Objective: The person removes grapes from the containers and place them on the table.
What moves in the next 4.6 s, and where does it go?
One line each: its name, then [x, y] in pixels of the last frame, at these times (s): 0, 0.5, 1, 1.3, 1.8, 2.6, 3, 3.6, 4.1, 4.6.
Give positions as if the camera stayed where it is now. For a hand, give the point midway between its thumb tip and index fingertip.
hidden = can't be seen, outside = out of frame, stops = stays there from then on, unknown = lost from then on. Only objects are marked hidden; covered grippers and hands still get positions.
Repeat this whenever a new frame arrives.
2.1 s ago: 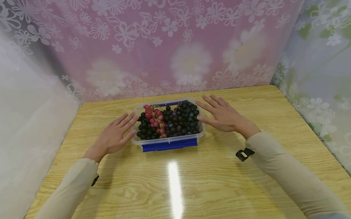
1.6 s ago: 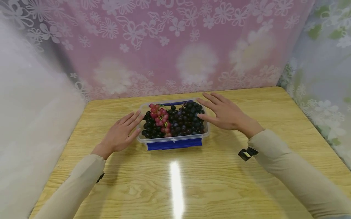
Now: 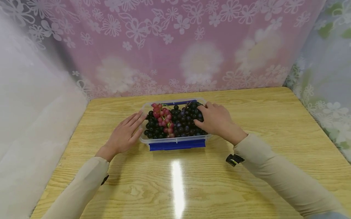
small blue-black grape bunch: [197, 113] [197, 113] [198, 113] [200, 112] [205, 107] [224, 101] [230, 100] [219, 121] [216, 126] [216, 127]
right hand: [200, 115] [202, 119] [201, 112] [203, 109] [207, 102] [227, 95] [233, 96] [221, 117] [215, 124] [220, 119]

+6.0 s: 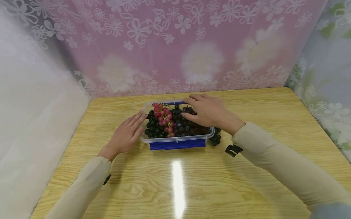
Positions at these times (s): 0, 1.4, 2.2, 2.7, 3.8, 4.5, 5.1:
light red grape bunch: [165, 117] [165, 117] [163, 118] [165, 118] [200, 103] [231, 110] [231, 125]
right hand: [186, 108] [167, 118] [168, 120] [168, 120] [204, 101] [235, 108] [234, 122]

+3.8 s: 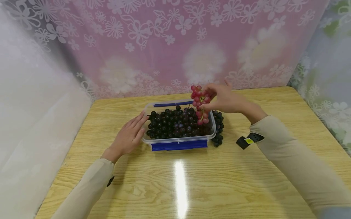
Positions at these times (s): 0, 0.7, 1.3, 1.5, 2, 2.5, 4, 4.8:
light red grape bunch: [201, 103] [232, 111] [232, 125] stops
right hand: [205, 102] [237, 108] [236, 122] [235, 123] [234, 125] [235, 124] [224, 105] unknown

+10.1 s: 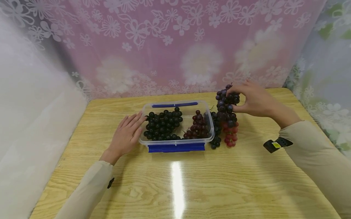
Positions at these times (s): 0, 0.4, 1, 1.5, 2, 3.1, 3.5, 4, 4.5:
dark purple grape bunch: [227, 105] [240, 110] [246, 124] [245, 126] [245, 127] [248, 131] stops
right hand: [232, 102] [244, 107] [251, 121] [247, 126] [249, 127] [253, 111] [248, 110] [240, 109] [226, 109]

